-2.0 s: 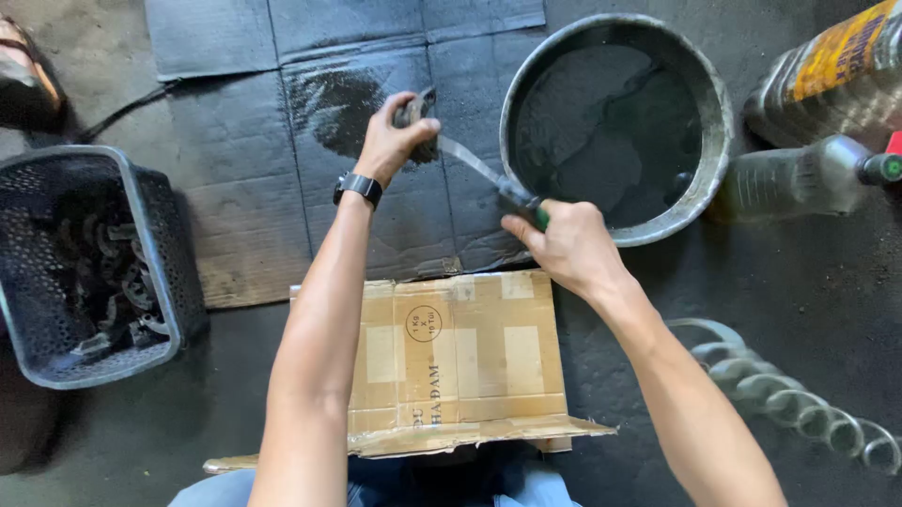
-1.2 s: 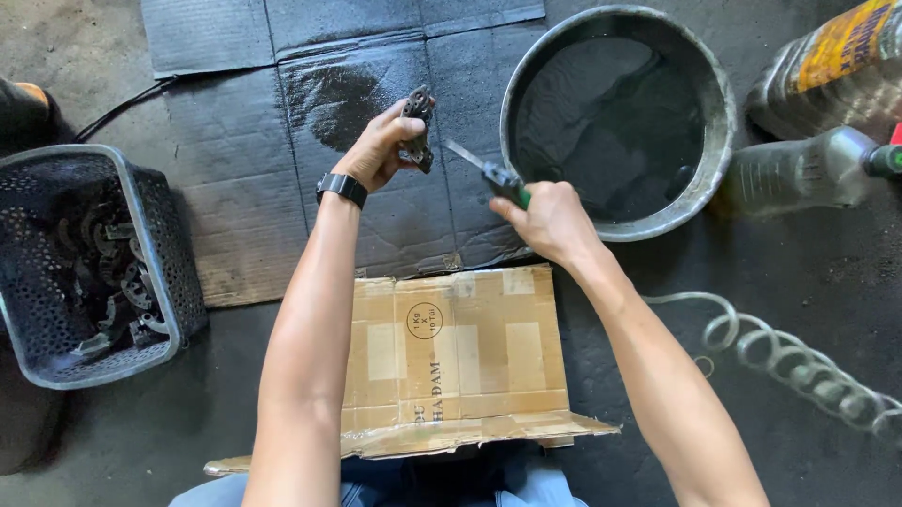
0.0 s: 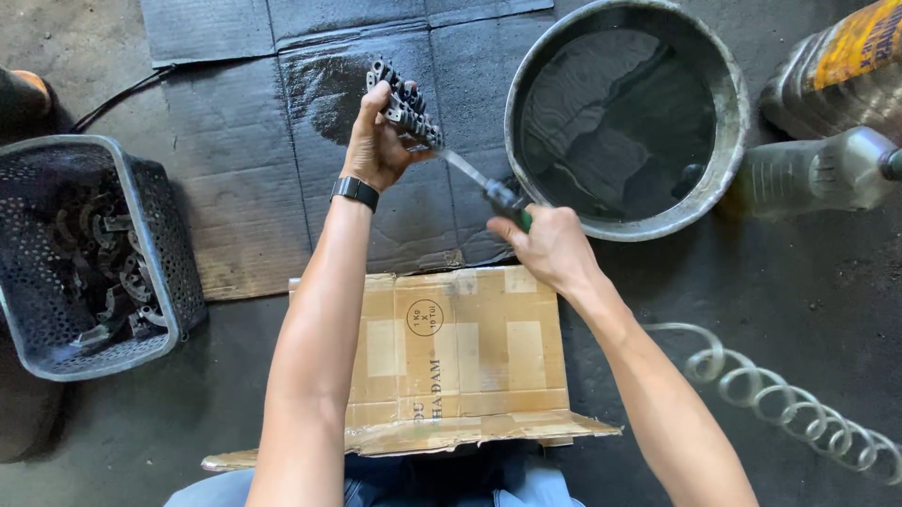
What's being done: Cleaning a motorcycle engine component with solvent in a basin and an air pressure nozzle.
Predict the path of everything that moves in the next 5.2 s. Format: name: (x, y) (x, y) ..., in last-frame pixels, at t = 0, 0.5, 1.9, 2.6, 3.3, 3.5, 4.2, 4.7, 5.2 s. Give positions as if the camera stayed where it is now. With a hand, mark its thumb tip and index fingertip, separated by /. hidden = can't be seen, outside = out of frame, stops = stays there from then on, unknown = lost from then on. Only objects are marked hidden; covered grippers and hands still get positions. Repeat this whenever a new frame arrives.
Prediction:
green-handled air blow gun with coiled hose: (507, 200) (518, 199) (504, 172) (504, 196) (512, 160) (498, 126) (535, 210) (553, 254) (547, 265)
small stack of curved metal clutch shoes: (403, 108) (401, 110) (411, 118) (411, 115) (420, 117) (427, 121) (397, 81) outside (11, 189)
left hand: (378, 91)/(416, 86) (370, 93)/(414, 83) (388, 101)/(422, 89) (387, 78)/(408, 100) (459, 159)/(391, 69) (461, 167)/(405, 66) (392, 38)/(401, 42) outside (67, 196)/outside
right hand: (492, 227)/(521, 236) (501, 222)/(524, 232) (490, 193)/(523, 205) (483, 213)/(504, 218) (501, 187)/(530, 202) (480, 159)/(516, 180) (513, 235)/(526, 237) (533, 273)/(542, 244) (528, 286)/(539, 263)

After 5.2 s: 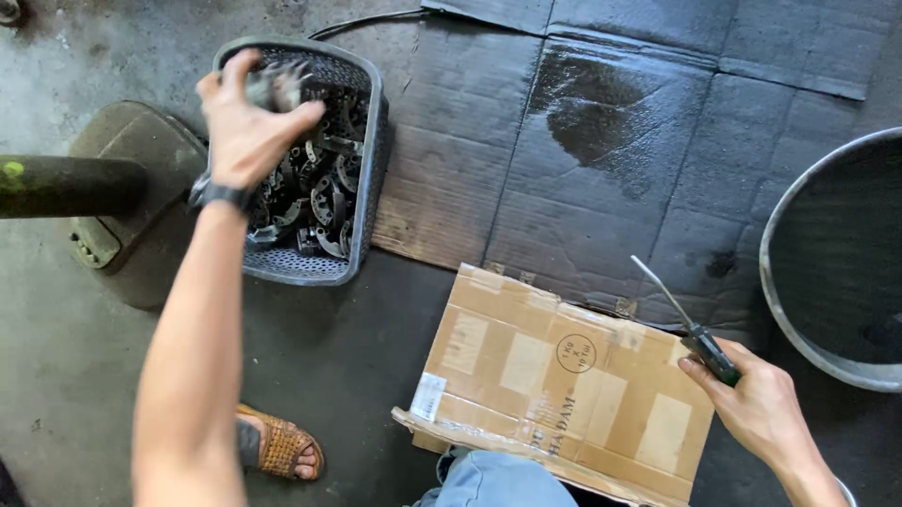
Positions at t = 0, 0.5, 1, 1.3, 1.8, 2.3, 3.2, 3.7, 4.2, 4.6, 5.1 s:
green-handled air blow gun with coiled hose: (710, 353) (673, 355) (664, 344) (686, 349) (709, 339) stops
large stack of curved metal clutch shoes: hidden hidden hidden hidden hidden (856, 229) (791, 243) (768, 237) (798, 247) (803, 245) (791, 245)
left hand: (318, 111)/(250, 52) (519, 61)/outside (716, 313)/(752, 274) (749, 289)/(730, 270) (739, 270)/(731, 247) (825, 237)/(817, 233) (797, 246)/(795, 230) (783, 247)/(783, 232) (819, 250)/(825, 246) (820, 255)/(825, 243) (811, 262)/(811, 247)
right hand: (683, 367)/(700, 347) (680, 387)/(688, 334) (684, 376)/(698, 345) (703, 371)/(709, 365) (767, 248)/(818, 219) (858, 237)/(865, 230) (809, 264)/(830, 247) (829, 263)/(836, 261) outside (892, 232)/(901, 212) (847, 270)/(875, 247)

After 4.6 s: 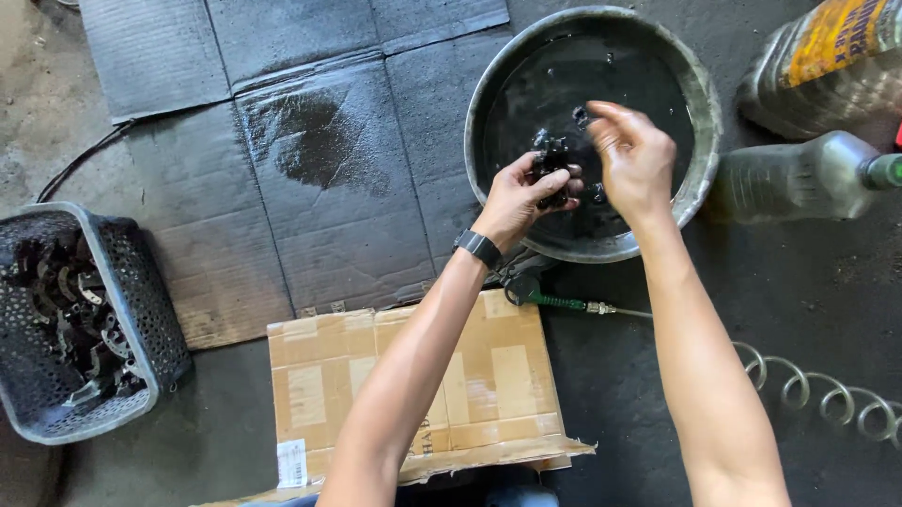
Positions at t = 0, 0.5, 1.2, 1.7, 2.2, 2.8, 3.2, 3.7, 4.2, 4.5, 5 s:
left hand: (562, 174)/(567, 158) (564, 181)/(562, 166) (562, 180)/(555, 165) (568, 180)/(567, 165) (548, 171)/(547, 155) (552, 172)/(550, 157) (551, 171)/(552, 157) (554, 175)/(555, 164) (550, 169)/(549, 161) stops
right hand: (592, 130)/(590, 110) (618, 162)/(626, 132) (648, 130)/(652, 124) (624, 156)/(621, 140) (600, 174)/(609, 145) (617, 187)/(623, 168) (614, 207)/(628, 197) (571, 168)/(584, 158) (570, 174)/(575, 161) (602, 134)/(616, 107) (627, 168)/(625, 158)

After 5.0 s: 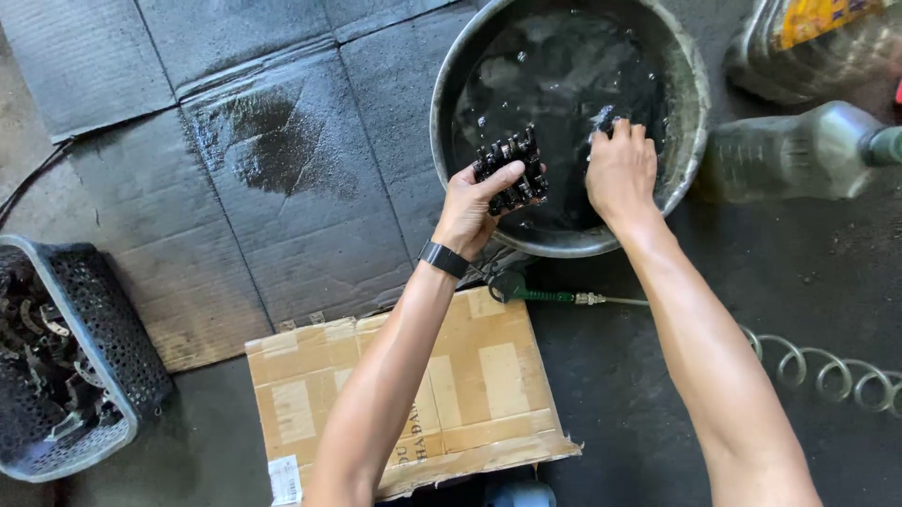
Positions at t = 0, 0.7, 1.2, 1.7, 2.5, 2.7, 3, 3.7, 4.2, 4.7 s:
large stack of curved metal clutch shoes: (512, 169) (503, 168) (503, 172) (500, 167) (498, 167) (498, 163) (509, 162) (509, 166) (531, 155) (522, 163)
left hand: (517, 166)/(524, 153) (507, 164)/(512, 152) (509, 167)/(516, 155) (505, 163)/(508, 153) (500, 165)/(506, 151) (498, 164)/(500, 152) (507, 168)/(507, 155) (509, 169)/(506, 157) (471, 125)/(544, 137) (473, 119)/(535, 127)
right hand: (606, 155)/(604, 144) (569, 120)/(576, 110) (601, 146)/(613, 130) (612, 136)/(628, 107) (563, 139)/(571, 129) (536, 146)/(548, 135) (547, 155)/(552, 129) (540, 167)/(544, 145) (504, 181)/(554, 126) (500, 198)/(563, 122)

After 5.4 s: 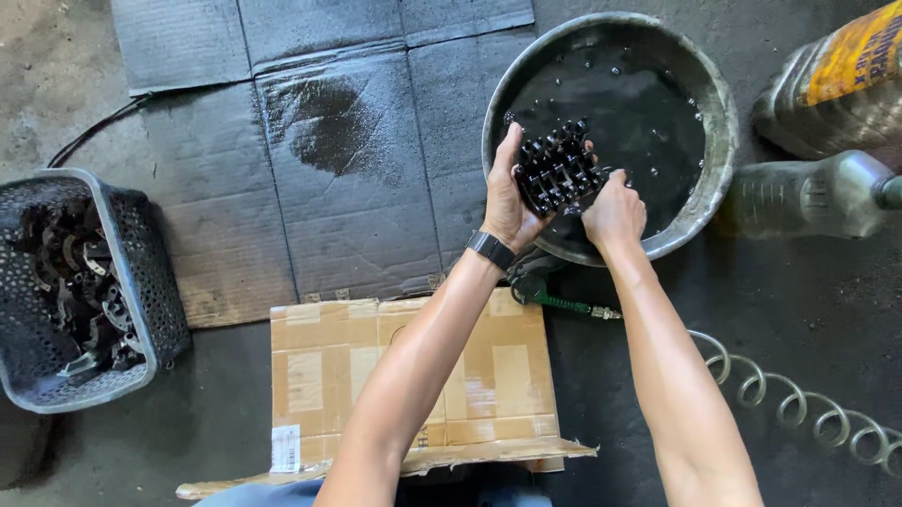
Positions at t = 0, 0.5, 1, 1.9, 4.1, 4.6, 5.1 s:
large stack of curved metal clutch shoes: (555, 169) (546, 173) (569, 184) (568, 170) (561, 145) (581, 115) (601, 120)
left hand: (511, 124)/(576, 129) (502, 127)/(564, 131) (512, 135)/(581, 151) (515, 128)/(575, 143) (571, 140)/(559, 129) (618, 162)/(576, 105) (627, 172)/(578, 98)
right hand: (598, 206)/(612, 180) (662, 172)/(672, 154) (646, 150)/(648, 141) (611, 174)/(620, 145) (555, 170)/(563, 145) unknown

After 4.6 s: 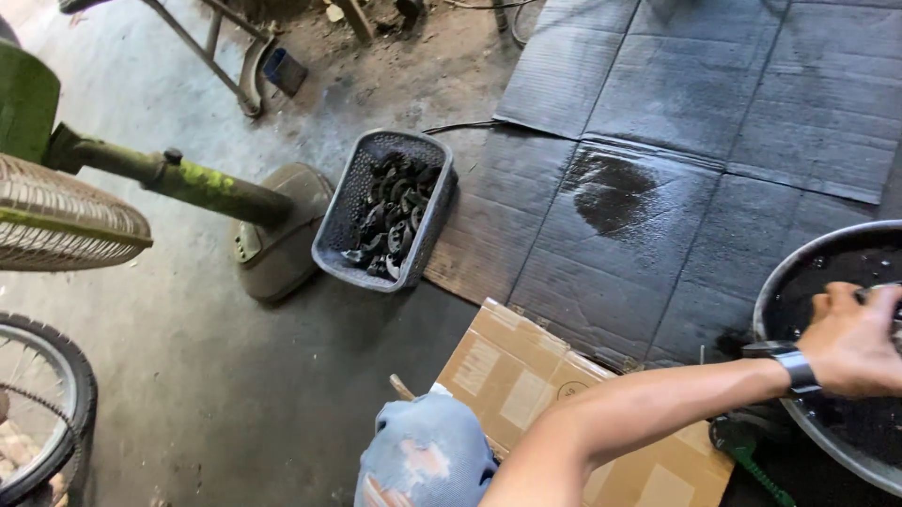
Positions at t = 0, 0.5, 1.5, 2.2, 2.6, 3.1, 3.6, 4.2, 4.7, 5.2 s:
green-handled air blow gun with coiled hose: (736, 439) (736, 439) (736, 439) (736, 439) (753, 426) (776, 485) (755, 342) (744, 312) (766, 296) (742, 300)
large stack of curved metal clutch shoes: (888, 313) outside outside outside outside (738, 170) (664, 203) (667, 204) (674, 209) (675, 214)
left hand: outside/(885, 301) outside outside outside outside (736, 212)/(736, 125) (672, 239)/(656, 165) (676, 245)/(665, 169) (685, 251)/(677, 171) (690, 258)/(688, 177)

